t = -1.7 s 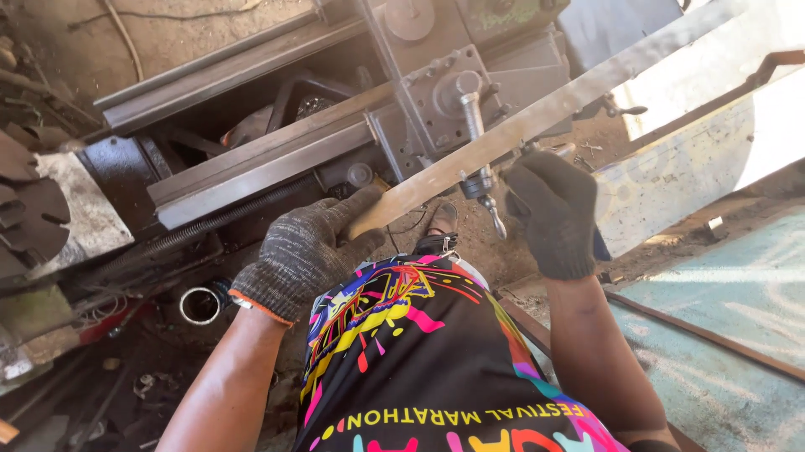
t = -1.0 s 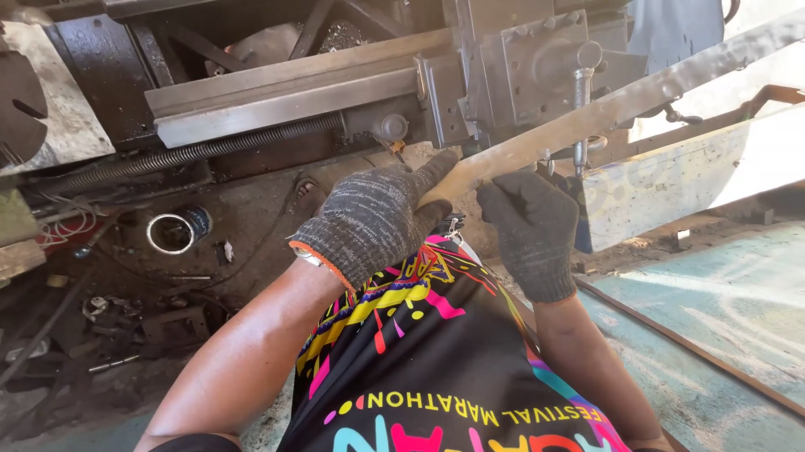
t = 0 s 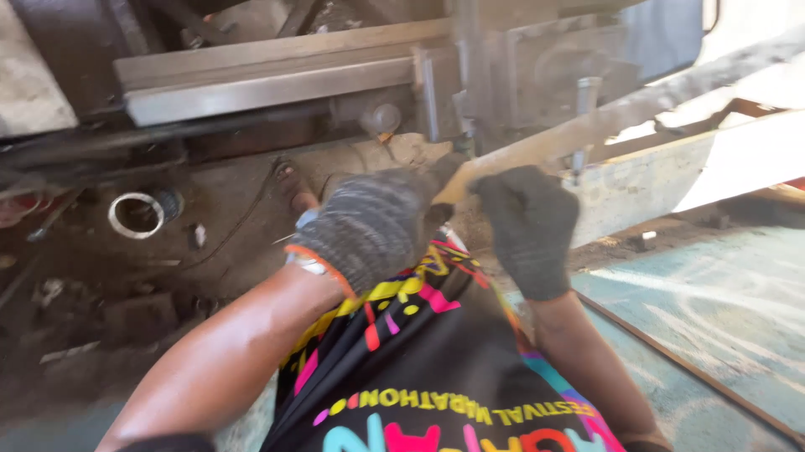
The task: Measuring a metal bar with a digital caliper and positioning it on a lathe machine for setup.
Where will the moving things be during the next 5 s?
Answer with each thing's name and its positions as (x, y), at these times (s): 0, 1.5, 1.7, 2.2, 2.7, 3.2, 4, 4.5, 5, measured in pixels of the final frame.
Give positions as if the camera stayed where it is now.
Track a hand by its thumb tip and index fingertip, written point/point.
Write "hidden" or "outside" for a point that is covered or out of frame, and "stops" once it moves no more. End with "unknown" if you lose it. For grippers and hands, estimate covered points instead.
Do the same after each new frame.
long flat metal bar: (623, 114) (629, 98) (624, 96) (610, 95) (585, 104) (586, 104) (603, 98) (601, 97) (597, 101)
left hand: (457, 213)/(446, 178) (436, 208)/(446, 150) (442, 208)/(453, 154) (450, 204)/(435, 164) (452, 197)/(434, 170) (455, 198)/(437, 170) stops
right hand: (483, 183)/(483, 189) (498, 177)/(507, 191) (494, 174)/(502, 185) (479, 167)/(479, 169) (485, 167)/(485, 162) (482, 173)/(484, 169) (480, 173)/(484, 170) (494, 174)/(494, 171) (506, 172)/(503, 173)

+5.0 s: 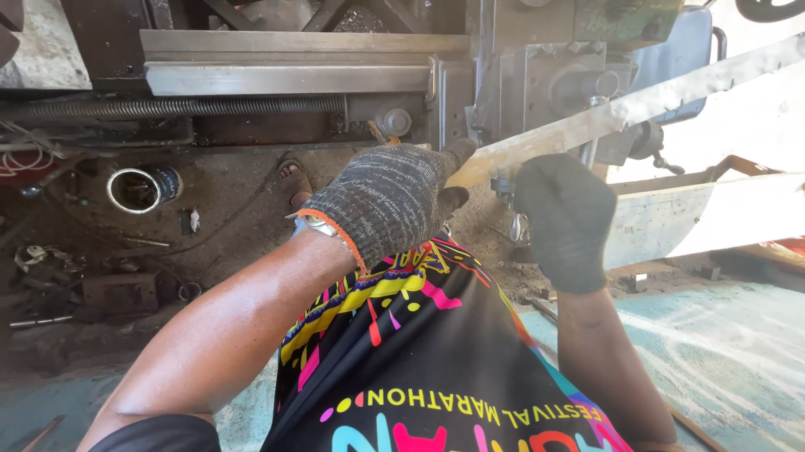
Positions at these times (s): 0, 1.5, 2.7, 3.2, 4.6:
long flat metal bar: (631, 108) (645, 110) (659, 97) (629, 102) (584, 110)
left hand: (479, 188)/(461, 160) (470, 200)/(478, 163) (478, 195)/(472, 150) (476, 190)/(462, 162) (401, 215)/(427, 151)
right hand: (526, 173)/(523, 174) (509, 174)/(512, 184) (496, 163)/(504, 160) (502, 162)/(504, 164) (537, 145)/(527, 163)

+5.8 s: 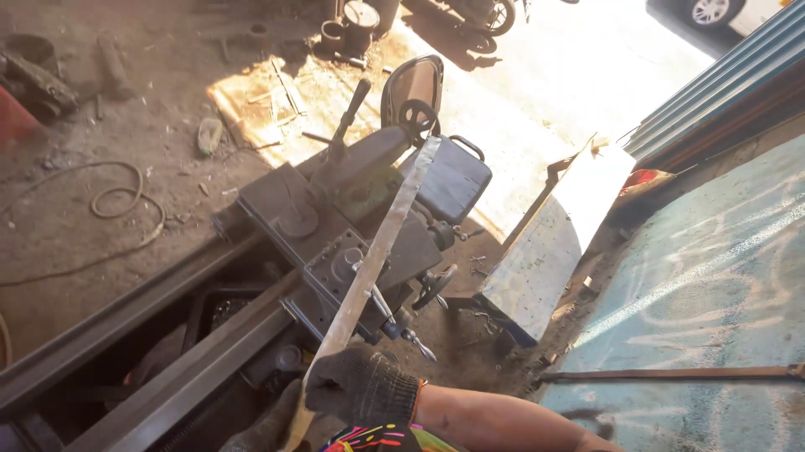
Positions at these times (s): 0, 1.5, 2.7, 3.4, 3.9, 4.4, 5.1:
long flat metal bar: (374, 261) (377, 261) (367, 272) (378, 269) (369, 301) (383, 277) (368, 302)
left hand: (283, 395)/(302, 397) (300, 399)/(301, 384) (301, 428)/(317, 363) (324, 421)/(318, 365) (329, 432)/(317, 356) (346, 419)/(319, 360) (351, 419)/(327, 360)
right hand: (312, 393)/(320, 397) (318, 381)/(323, 386) (312, 372)/(318, 380) (320, 375)/(327, 380) (328, 384)/(326, 377) (353, 360)/(358, 369) (390, 385)/(393, 394)

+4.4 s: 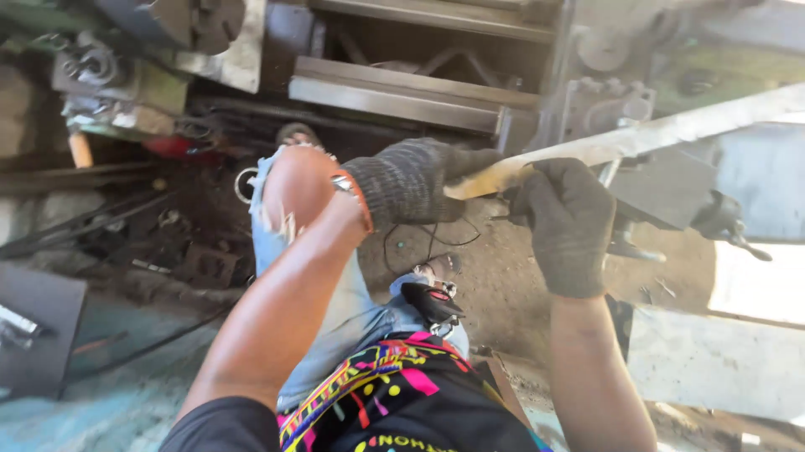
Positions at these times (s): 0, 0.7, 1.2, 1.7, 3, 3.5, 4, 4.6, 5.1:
long flat metal bar: (654, 136) (600, 146) (601, 151) (626, 148) (617, 125) (614, 123) (621, 117) (570, 126) (537, 131)
left hand: (466, 211)/(496, 151) (468, 216)/(501, 160) (480, 239)/(500, 178) (458, 252)/(474, 196) (424, 198)/(469, 165) (426, 203)/(472, 164) (436, 200)/(465, 162) (427, 198)/(462, 161) (425, 196)/(456, 165)
right hand: (528, 174)/(521, 186) (520, 233)/(510, 244) (523, 293)/(520, 282) (509, 312)/(508, 307) (465, 172)/(462, 185) (470, 172)/(466, 189) (476, 166)/(469, 168) (486, 192)/(490, 179) (480, 187)/(484, 173)

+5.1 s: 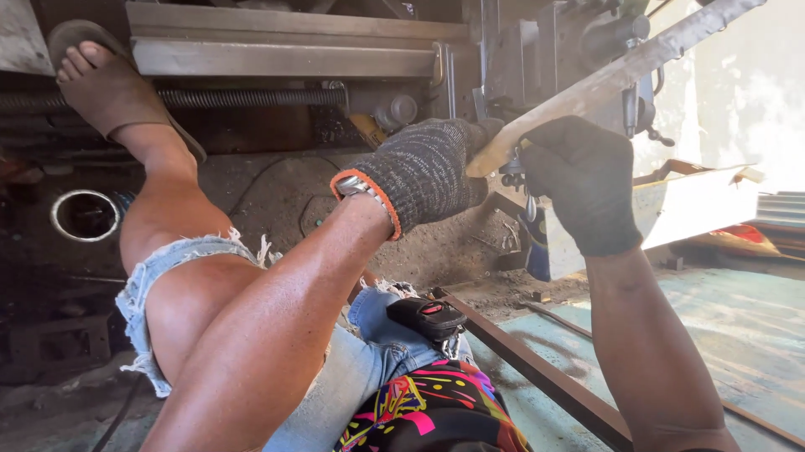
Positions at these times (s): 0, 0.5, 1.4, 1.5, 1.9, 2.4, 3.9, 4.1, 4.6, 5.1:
long flat metal bar: (616, 77) (630, 70) (631, 69) (628, 66) (630, 69) (632, 66) (629, 65) (629, 66) (627, 64) (635, 68)
left hand: (490, 185)/(496, 135) (486, 185)/(488, 146) (488, 190)/(487, 151) (488, 192)/(485, 153) (487, 194)/(484, 158) (494, 193)/(489, 154) (492, 195)/(484, 163) (496, 198)/(486, 161) (491, 195)/(485, 164) (488, 194)/(502, 144)

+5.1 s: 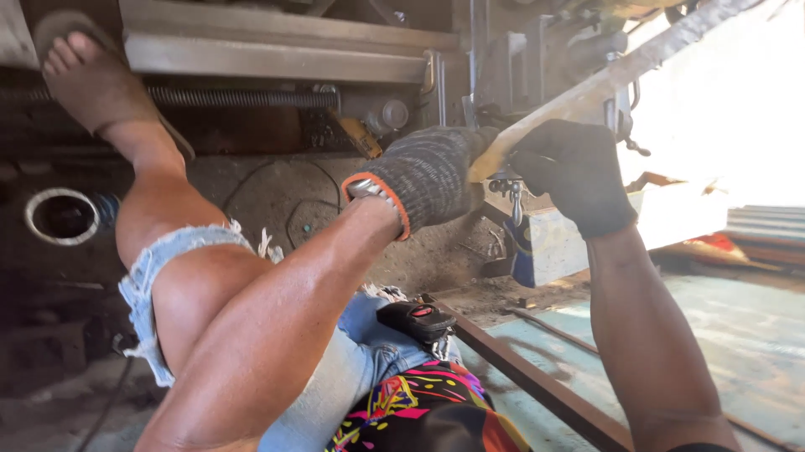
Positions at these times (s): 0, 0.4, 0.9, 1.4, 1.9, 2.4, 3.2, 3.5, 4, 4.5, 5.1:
long flat metal bar: (616, 75) (599, 90) (596, 89) (585, 94) (644, 69) (659, 63) (658, 62) (661, 64) (652, 62) (655, 60) (608, 82)
left hand: (480, 192)/(492, 144) (487, 190)/(497, 145) (485, 186)/(492, 136) (486, 186)/(491, 142) (501, 192)/(508, 133) (502, 199)/(500, 144) (506, 198)/(511, 143) (512, 199)/(514, 145) (504, 198)/(507, 144) (502, 199)/(505, 148) (498, 199)/(504, 141)
right hand: (514, 146)/(517, 144) (512, 143)/(511, 136) (530, 168)/(526, 164) (514, 148)/(511, 140) (513, 149)/(510, 146) (507, 151)/(504, 154) (509, 143)/(507, 149) (510, 152)/(506, 152) (509, 153)/(503, 152) (511, 146)/(504, 150) (508, 155)/(505, 149)

